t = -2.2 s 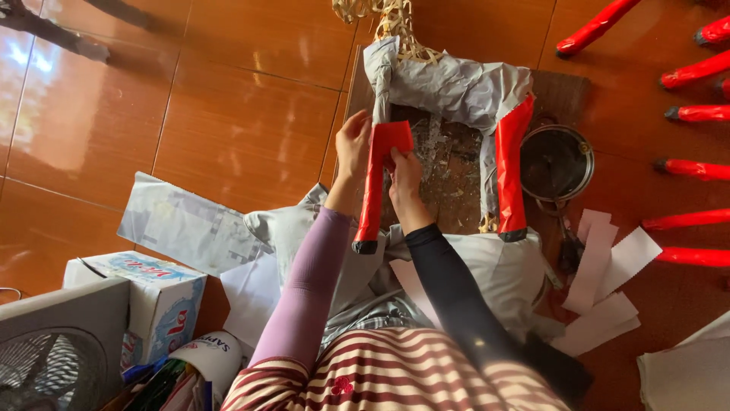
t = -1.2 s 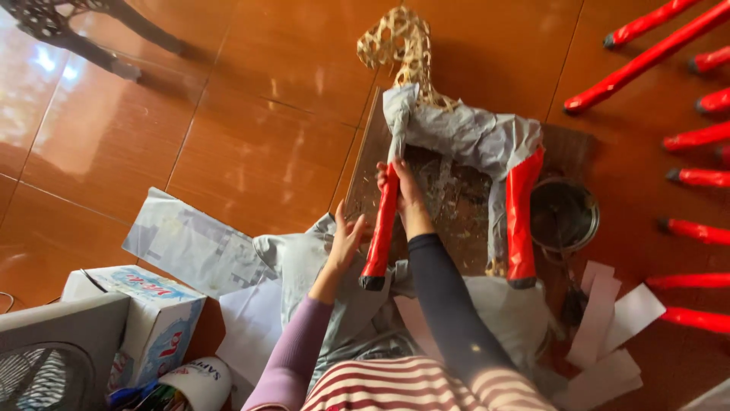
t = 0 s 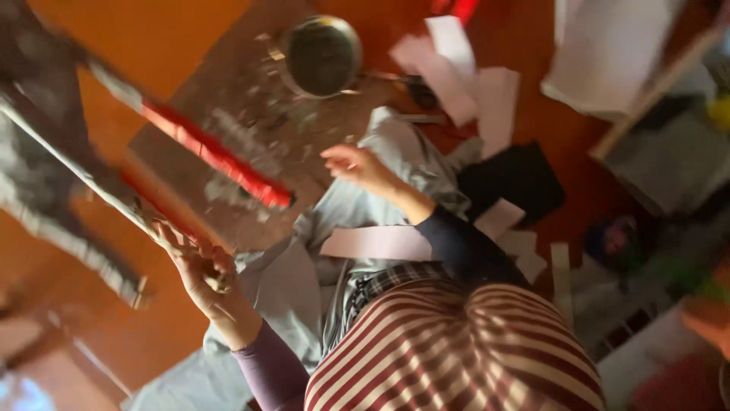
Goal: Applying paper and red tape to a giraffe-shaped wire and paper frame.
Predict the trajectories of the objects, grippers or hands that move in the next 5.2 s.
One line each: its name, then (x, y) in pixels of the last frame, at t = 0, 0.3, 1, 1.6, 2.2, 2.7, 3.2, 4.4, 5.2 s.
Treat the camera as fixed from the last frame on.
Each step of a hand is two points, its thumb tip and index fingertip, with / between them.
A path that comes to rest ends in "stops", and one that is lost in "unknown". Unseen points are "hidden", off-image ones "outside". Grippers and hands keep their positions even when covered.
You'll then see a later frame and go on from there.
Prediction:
paper-covered woven animal frame: (51, 148) (122, 165) (111, 163) (96, 160) (152, 191) stops
black paper sheet: (513, 183) (513, 183) (478, 172) (394, 98) (317, 208) (324, 238) (317, 229) (315, 224) (310, 220)
black paper sheet: hidden hidden hidden hidden hidden hidden hidden (496, 160) (466, 159)
left hand: (176, 263)/(174, 236) (213, 230)/(210, 223) (246, 254)/(253, 240) (309, 236)/(298, 222) (293, 232)/(295, 218) (322, 239)/(328, 229) (313, 239)/(316, 228) (324, 225)/(324, 217) (311, 242)/(315, 231)
right hand: (332, 174)/(323, 155) (441, 136)/(445, 135) (486, 144)/(491, 139) (400, 150)/(401, 144) (357, 170)/(357, 165) (441, 341)/(422, 359) (345, 192)/(348, 182) (498, 159)/(515, 123) (332, 201)/(329, 200)

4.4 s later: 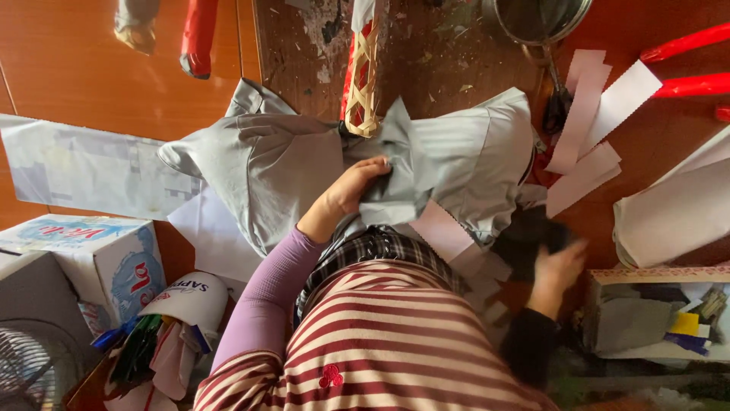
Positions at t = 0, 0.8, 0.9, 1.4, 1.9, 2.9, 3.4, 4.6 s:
paper-covered woven animal frame: (363, 34) (363, 34) (363, 34) (363, 34) (363, 34) (396, 15) stops
black paper sheet: (394, 169) (398, 162) (386, 154) (373, 123) (353, 110) (380, 115) (388, 111) (379, 108)
left hand: (387, 168)/(393, 161) (364, 172)/(372, 162) (360, 160)/(358, 146) (339, 119)/(365, 118) (344, 125)/(372, 116) (382, 88)/(374, 61) (407, 96)/(376, 37) (384, 123)/(357, 82)
right hand: (536, 244)/(580, 236) (417, 158)/(412, 153) (408, 147)/(404, 134) (427, 133)/(442, 84) (393, 114)/(400, 107) (389, 98)/(397, 99) (440, 94)/(432, 90) (401, 71)/(395, 54)

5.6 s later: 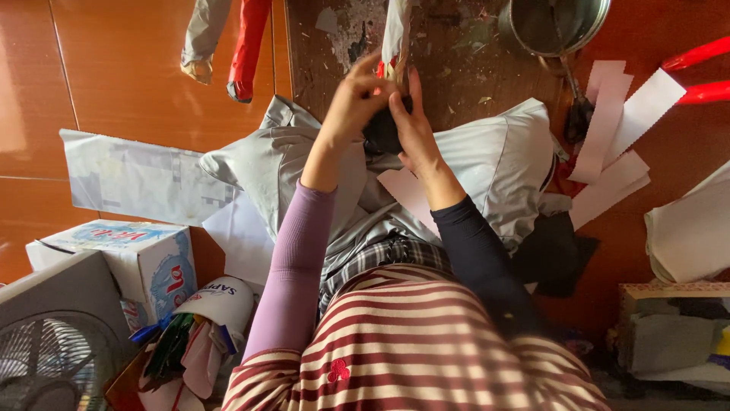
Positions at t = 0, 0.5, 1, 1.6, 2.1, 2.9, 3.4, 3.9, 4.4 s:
paper-covered woven animal frame: (395, 34) (394, 42) (393, 44) (381, 47) outside outside (387, 11) (383, 28) (384, 34)
red paper strip: (408, 196) (408, 196) (408, 196) (415, 210) (472, 141) (569, 137) (457, 131) (443, 129) (444, 123)
black paper sheet: (383, 128) (396, 131) (403, 148) (413, 123) (475, 110) (439, 104) (381, 152) (381, 175) (381, 175)
glue brush: (565, 59) (565, 59) (565, 59) (565, 59) (565, 59) (486, 32) (557, 66) stops
left hand: (386, 98)/(391, 87) (374, 106)/(366, 84) (382, 101)/(404, 106) (397, 111)/(390, 117) (392, 124)/(388, 130) (398, 129)/(371, 88) (386, 100)/(385, 82) (344, 126)/(350, 126) (369, 131)/(377, 132)
right hand: (395, 95)/(412, 70) (395, 99)/(403, 77) (361, 96)/(408, 39) (415, 207)/(425, 185) (484, 126)/(483, 135) (510, 23)/(508, 15) (391, 134)/(381, 107) (386, 145)/(367, 127) (389, 155)/(378, 126)

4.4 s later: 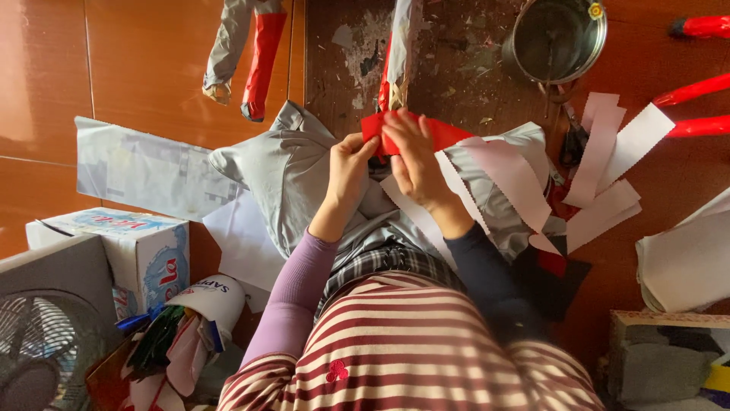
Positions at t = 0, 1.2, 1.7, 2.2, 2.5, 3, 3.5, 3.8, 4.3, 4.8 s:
paper-covered woven animal frame: (398, 46) (397, 52) (400, 54) (398, 43) (399, 36) (400, 38) (408, 39) (409, 35) (335, 5) outside
red paper strip: (447, 137) (448, 128) (451, 131) (475, 123) (467, 124) (449, 126) (378, 115) (382, 120) (319, 98) (443, 122)
black paper sheet: (380, 167) (380, 167) (380, 167) (380, 177) (381, 182) (381, 191) (399, 196) (410, 196) (413, 203) (419, 196)
left hand: (376, 138)/(382, 139) (376, 141)/(378, 122) (392, 127)/(388, 108) (408, 150)/(404, 124) (411, 152)/(401, 125) (410, 158)/(394, 119) (342, 140)/(314, 122) (375, 153)/(390, 151) (338, 83)/(342, 88) (405, 126)/(384, 105)
right hand: (394, 161)/(385, 132) (422, 143)/(427, 132) (423, 141)/(431, 129) (506, 143)/(531, 123) (415, 156)/(418, 139) (394, 113)/(381, 127) (406, 115)/(378, 114) (407, 114)/(376, 116) (387, 126)/(392, 109) (422, 125)/(415, 123)

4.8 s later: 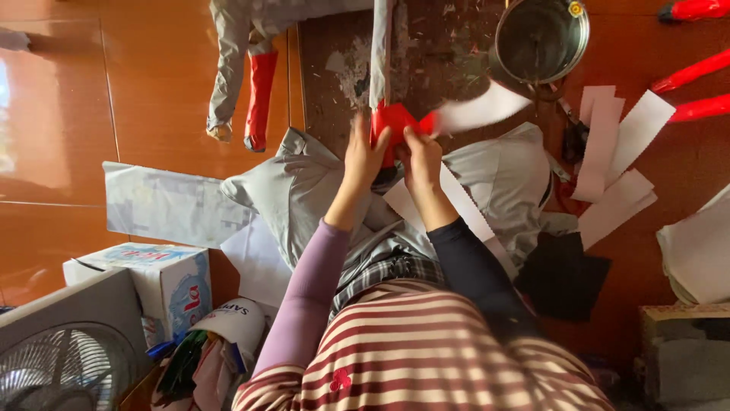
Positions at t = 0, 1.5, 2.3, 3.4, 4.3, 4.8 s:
paper-covered woven animal frame: (308, 17) (282, 20) (271, 32) (262, 34) (264, 24) (274, 15)
red paper strip: (428, 121) (397, 126) (378, 129) (391, 93) (296, 82) (397, 69)
black paper sheet: (388, 175) (390, 178) (379, 180) (372, 186) (366, 195) (372, 192)
left hand: (388, 127)/(367, 110) (242, 154)/(217, 143) (360, 159)/(365, 155) (374, 127)/(346, 106) (322, 80)/(283, 47) (366, 101)/(338, 80)
right hand: (406, 125)/(400, 124) (373, 123)/(372, 122) (365, 128)/(361, 125) (385, 121)/(379, 128) (345, 117)/(353, 92) (379, 99)/(373, 99)

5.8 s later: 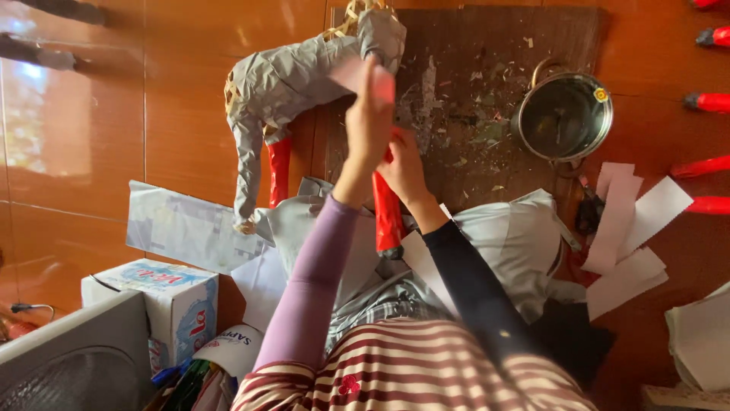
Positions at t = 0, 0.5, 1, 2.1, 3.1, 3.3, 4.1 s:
paper-covered woven animal frame: (314, 78) (317, 73) (332, 76) (320, 97) (314, 98) (312, 96) (301, 84)
red paper strip: (376, 91) (409, 120) (377, 127) (390, 119) (386, 126) (384, 126) (396, 121)
black paper sheet: (390, 252) (390, 256) (405, 263) (402, 265) (405, 277) (403, 275) (395, 257)
glue brush: (557, 154) (557, 154) (557, 154) (496, 175) (421, 162) (475, 120) (561, 171)
left hand: (379, 100)/(358, 60) (399, 141)/(380, 121) (399, 146)/(368, 107) (389, 121)/(389, 108) (383, 144)/(387, 107) (382, 142)/(388, 106) (367, 105)/(375, 96)
right hand: (373, 151)/(382, 129) (405, 138)/(400, 145) (394, 114)/(384, 126) (489, 191)/(500, 173) (434, 185)/(429, 172) (468, 178)/(462, 164) (393, 132)/(393, 135)

